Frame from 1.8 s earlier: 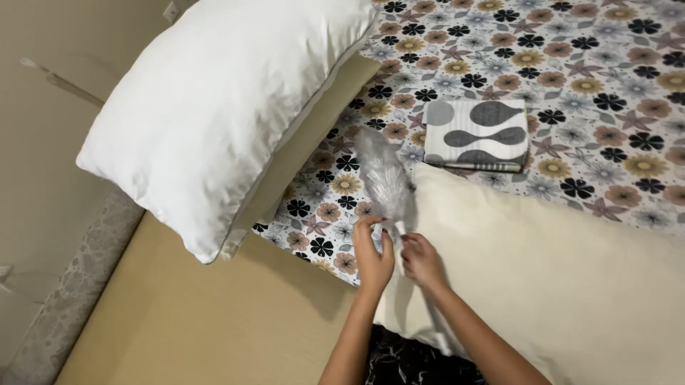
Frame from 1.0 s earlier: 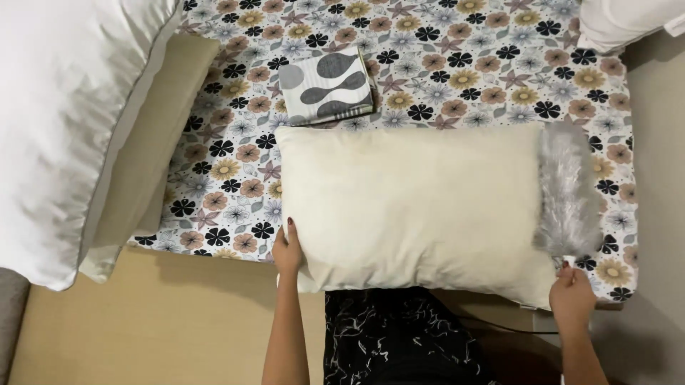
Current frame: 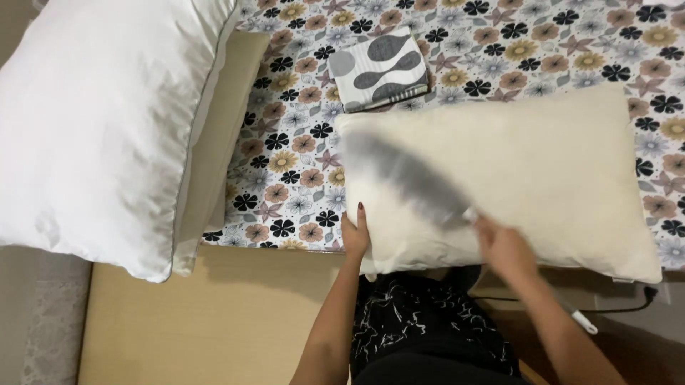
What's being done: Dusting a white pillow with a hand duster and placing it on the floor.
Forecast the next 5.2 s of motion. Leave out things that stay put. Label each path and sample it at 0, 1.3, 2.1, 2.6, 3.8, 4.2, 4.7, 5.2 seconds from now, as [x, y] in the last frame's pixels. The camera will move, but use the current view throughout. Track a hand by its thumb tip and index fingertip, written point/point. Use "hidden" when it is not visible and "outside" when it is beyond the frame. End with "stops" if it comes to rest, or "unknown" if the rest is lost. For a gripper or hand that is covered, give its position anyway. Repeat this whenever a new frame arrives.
gray feather duster: [426, 190] [460, 227] [560, 178] [547, 145] [440, 132] [400, 152] [590, 157] [588, 152]
cream pillow: [498, 184] [483, 169] [477, 172] [475, 171] [489, 165] [497, 177] [492, 181] [483, 164]
left hand: [362, 206]/[352, 208] [360, 203]/[357, 213] [357, 204]/[359, 219] [356, 204]/[358, 218] [350, 205]/[353, 214] [357, 256]/[365, 259] [355, 251]/[362, 258] [392, 181]/[358, 167]
right hand: [480, 225]/[476, 222] [514, 290]/[512, 270] [546, 246]/[544, 240] [542, 224]/[540, 211] [466, 177]/[466, 165] [434, 191]/[433, 177] [577, 227]/[583, 216] [582, 218]/[589, 212]

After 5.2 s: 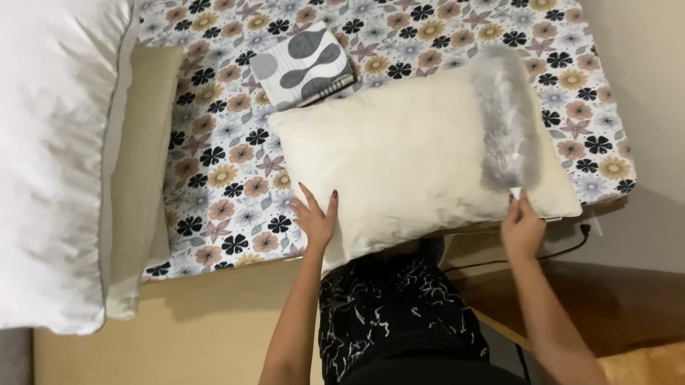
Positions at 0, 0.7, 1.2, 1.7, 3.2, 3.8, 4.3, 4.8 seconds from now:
gray feather duster: [508, 137] [414, 172] [473, 122] [490, 124] [498, 167] [401, 199] [376, 225] [374, 218]
cream pillow: [417, 163] [426, 146] [414, 154] [419, 155] [428, 159] [432, 163] [439, 160] [443, 161]
left hand: [335, 195]/[298, 186] [315, 196]/[297, 181] [313, 197]/[296, 181] [313, 196]/[300, 178] [316, 202]/[295, 194] [302, 253]/[310, 249] [309, 233]/[321, 224] [298, 222]/[320, 208]
right hand: [515, 200]/[520, 192] [484, 212]/[479, 204] [519, 173]/[517, 167] [511, 187]/[511, 180] [489, 236]/[486, 229] [454, 255]/[450, 245] [449, 273]/[444, 263] [444, 266]/[443, 251]

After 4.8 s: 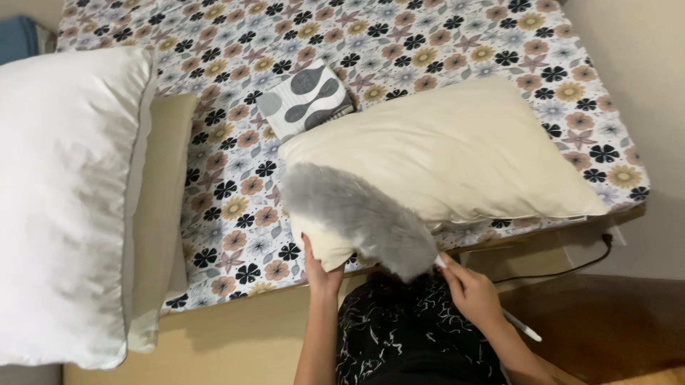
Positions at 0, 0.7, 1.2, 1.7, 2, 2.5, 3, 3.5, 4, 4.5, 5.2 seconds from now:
gray feather duster: [377, 227] [445, 180] [371, 242] [354, 270] [385, 219] [379, 200] [394, 180] [341, 227] [289, 197] [293, 189] [487, 152]
cream pillow: [437, 166] [431, 172] [425, 169] [426, 169] [435, 173] [426, 181] [407, 192] [402, 190] [405, 203] [421, 201] [427, 197]
left hand: [303, 237]/[323, 222] [309, 247]/[324, 233] [311, 266]/[311, 264] [308, 266]/[323, 275] [322, 292]/[333, 294] [316, 303]/[322, 298] [312, 296]/[336, 290] [329, 296]/[345, 306] [338, 304]/[352, 313] [350, 301]/[356, 312] [335, 288]/[335, 290]
right hand: [449, 268]/[447, 254] [495, 239]/[494, 233] [441, 276]/[434, 259] [428, 286]/[412, 265] [444, 269]/[435, 249] [434, 252]/[431, 236] [442, 229]/[439, 224] [405, 225]/[397, 215] [341, 201]/[334, 187] [345, 191]/[345, 183] [496, 218]/[500, 216]

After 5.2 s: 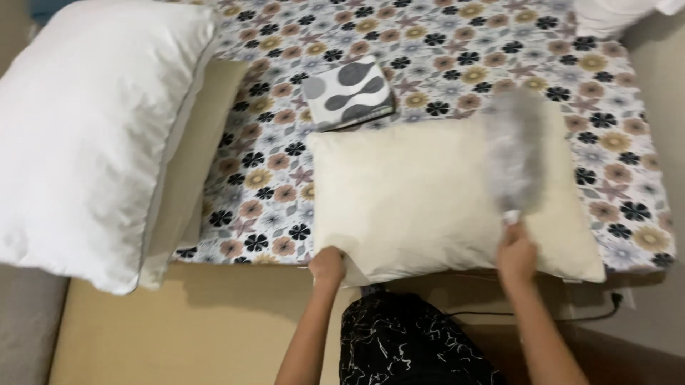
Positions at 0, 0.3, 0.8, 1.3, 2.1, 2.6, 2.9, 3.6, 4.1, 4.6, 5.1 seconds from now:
gray feather duster: [515, 166] [459, 195] [479, 212] [424, 189] [497, 175] [467, 195] [536, 202] [450, 209] [471, 212] [491, 194] [525, 197]
cream pillow: [447, 198] [440, 194] [435, 197] [444, 190] [434, 193] [431, 188] [430, 192] [438, 179] [437, 177] [435, 175] [427, 182]
left hand: [342, 260]/[340, 263] [376, 214]/[358, 230] [427, 201]/[400, 213] [408, 223]/[403, 225] [416, 236]/[405, 249] [405, 201]/[396, 216] [406, 201]/[398, 214] [389, 174]/[384, 175] [393, 142]/[388, 159] [397, 153]/[392, 169] [389, 185]/[383, 194]
right hand: [508, 228]/[512, 228] [501, 252]/[500, 242] [482, 280]/[487, 271] [469, 256]/[470, 242] [526, 239]/[526, 228] [490, 259]/[490, 254] [510, 258]/[515, 252] [478, 272]/[482, 260] [497, 280]/[501, 271] [499, 255]/[507, 248] [494, 269]/[498, 261]

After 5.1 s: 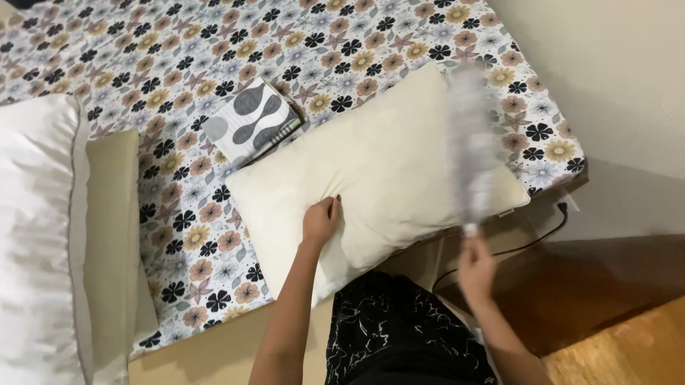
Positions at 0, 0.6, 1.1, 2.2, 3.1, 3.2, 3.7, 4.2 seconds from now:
gray feather duster: [471, 163] [358, 212] [375, 212] [336, 258] [335, 234] [370, 197] [459, 155] [340, 227]
cream pillow: [372, 182] [372, 190] [371, 205] [383, 208] [370, 207] [361, 212] [349, 221] [356, 206]
left hand: [336, 199]/[334, 211] [293, 315]/[308, 324] [279, 336]/[287, 331] [294, 344]/[291, 336] [293, 335]/[287, 333] [292, 339]/[281, 337] [281, 322]/[264, 325] [298, 268]/[294, 292]
right hand: [468, 244]/[469, 234] [408, 269]/[403, 255] [416, 281]/[412, 277] [377, 318]/[379, 302] [399, 294]/[394, 287] [399, 270]/[395, 263] [469, 225]/[469, 213] [406, 274]/[400, 259]

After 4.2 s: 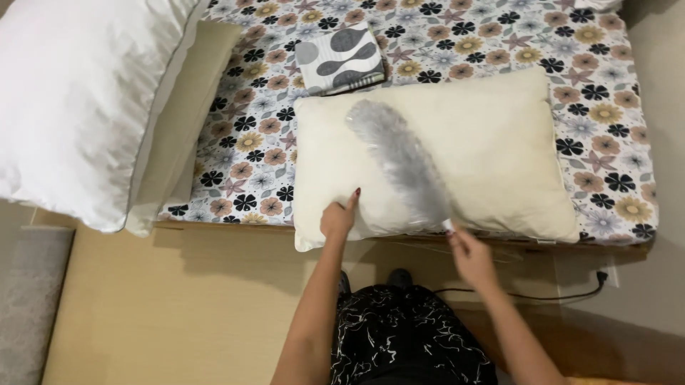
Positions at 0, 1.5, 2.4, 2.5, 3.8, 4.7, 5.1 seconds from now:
gray feather duster: [410, 173] [402, 128] [445, 139] [540, 151] [670, 129] outside [470, 107]
cream pillow: [433, 160] [428, 165] [417, 174] [421, 165] [417, 163] [496, 182] [491, 165]
left hand: [358, 192]/[343, 213] [353, 235]/[353, 247] [341, 234]/[344, 241] [326, 238]/[323, 245] [347, 240]/[328, 186] [333, 83]/[323, 80] [354, 168]/[339, 181]
right hand: [452, 238]/[451, 225] [414, 191]/[413, 185] [473, 218]/[470, 214] [511, 221]/[511, 228] [576, 187]/[571, 191] outside [479, 175]/[467, 181]

